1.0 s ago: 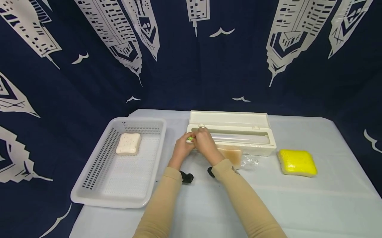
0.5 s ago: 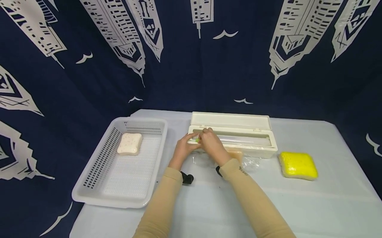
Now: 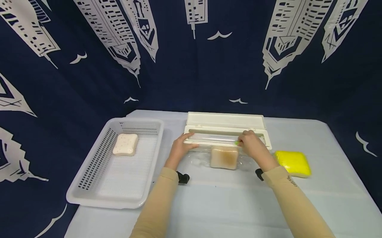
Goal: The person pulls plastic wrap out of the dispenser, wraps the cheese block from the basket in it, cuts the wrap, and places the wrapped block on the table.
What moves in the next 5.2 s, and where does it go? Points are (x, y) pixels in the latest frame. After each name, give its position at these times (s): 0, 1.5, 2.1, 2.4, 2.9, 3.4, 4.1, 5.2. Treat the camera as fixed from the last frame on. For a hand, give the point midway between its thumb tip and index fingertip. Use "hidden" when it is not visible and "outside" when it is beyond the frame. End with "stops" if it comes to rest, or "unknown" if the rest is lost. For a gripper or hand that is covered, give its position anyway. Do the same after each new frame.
green sliding cutter: (238, 142) hidden hidden (267, 145) stops
plastic-wrapped block with one browned face: (224, 157) (224, 157) (224, 157) (224, 157) (224, 157) (224, 157) (224, 160) (223, 179)
left hand: (200, 139) (202, 145) (201, 150) (201, 153) (199, 159) (216, 150) (215, 153) (211, 169)
right hand: (243, 143) (254, 148) (256, 153) (256, 156) (260, 158) (244, 154) (242, 154) (245, 173)

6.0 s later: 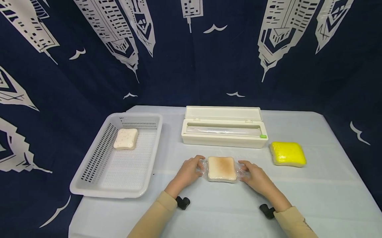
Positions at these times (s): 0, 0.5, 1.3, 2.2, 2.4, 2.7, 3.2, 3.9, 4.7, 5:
left hand: (207, 167) (197, 165) (207, 166) (204, 165) (203, 164) (204, 163) (213, 161) (224, 178) (214, 168) (223, 173)
right hand: (244, 171) (252, 168) (245, 170) (240, 162) (227, 167) (224, 169) stops

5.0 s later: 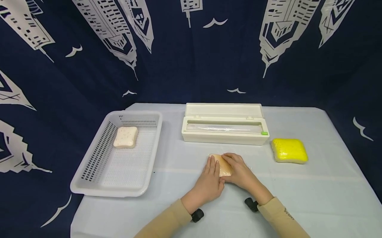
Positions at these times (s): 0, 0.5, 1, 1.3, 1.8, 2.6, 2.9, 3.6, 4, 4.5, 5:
plastic-wrapped block with one browned face: (221, 166) (224, 167) (226, 168) (225, 168) (224, 166) (222, 166) (221, 166) (222, 167) (223, 167) (223, 161) (223, 174)
left hand: (224, 171) (225, 164) (232, 167) (231, 168) (231, 168) (219, 167) (218, 167) (209, 158) (215, 161) (213, 154) (214, 176)
right hand: (225, 167) (241, 158) (249, 167) (247, 165) (235, 170) (229, 176) (234, 168) (245, 160) (236, 165) (239, 164) (239, 178)

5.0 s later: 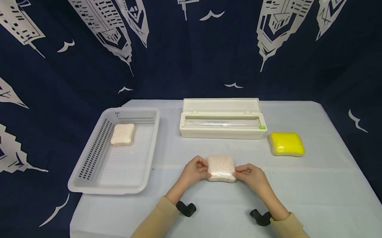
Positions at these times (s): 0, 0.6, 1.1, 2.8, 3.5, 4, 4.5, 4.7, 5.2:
plastic-wrapped block with one browned face: (221, 169) (222, 170) (223, 169) (298, 166) stops
left hand: (213, 171) (212, 169) (217, 171) (197, 155) (194, 122) (198, 122) (196, 117) stops
right hand: (238, 172) (236, 172) (234, 169) (311, 166) (257, 127) (256, 128) (257, 128) (257, 126) (259, 122)

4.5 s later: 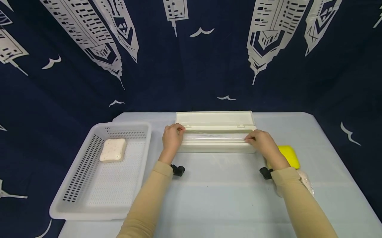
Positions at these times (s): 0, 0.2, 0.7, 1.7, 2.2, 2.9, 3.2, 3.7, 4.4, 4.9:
clear plastic wrap sheet: (215, 136) (215, 136) (215, 136) (216, 122) (217, 114) (219, 108) (219, 116) (220, 157) (218, 178) (217, 177)
left hand: (188, 130) (188, 129) (187, 129) (183, 110) (181, 98) (175, 85) (172, 99) (172, 163) (182, 213) (182, 212)
right hand: (251, 140) (251, 138) (252, 135) (260, 107) (267, 93) (280, 80) (284, 100) (282, 175) (265, 207) (262, 210)

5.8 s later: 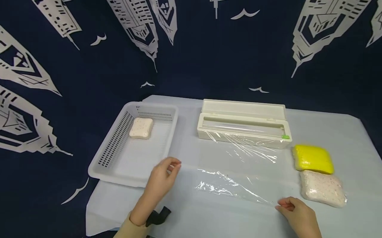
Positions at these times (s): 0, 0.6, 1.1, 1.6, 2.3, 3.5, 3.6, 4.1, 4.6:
white speckled block: (141, 128) (141, 128) (142, 127) (143, 125) (175, 108) (240, 168) (240, 169) stops
left hand: (183, 164) (135, 115) (144, 128) (143, 126) (175, 113) (241, 167) (241, 168) (239, 171) (218, 186)

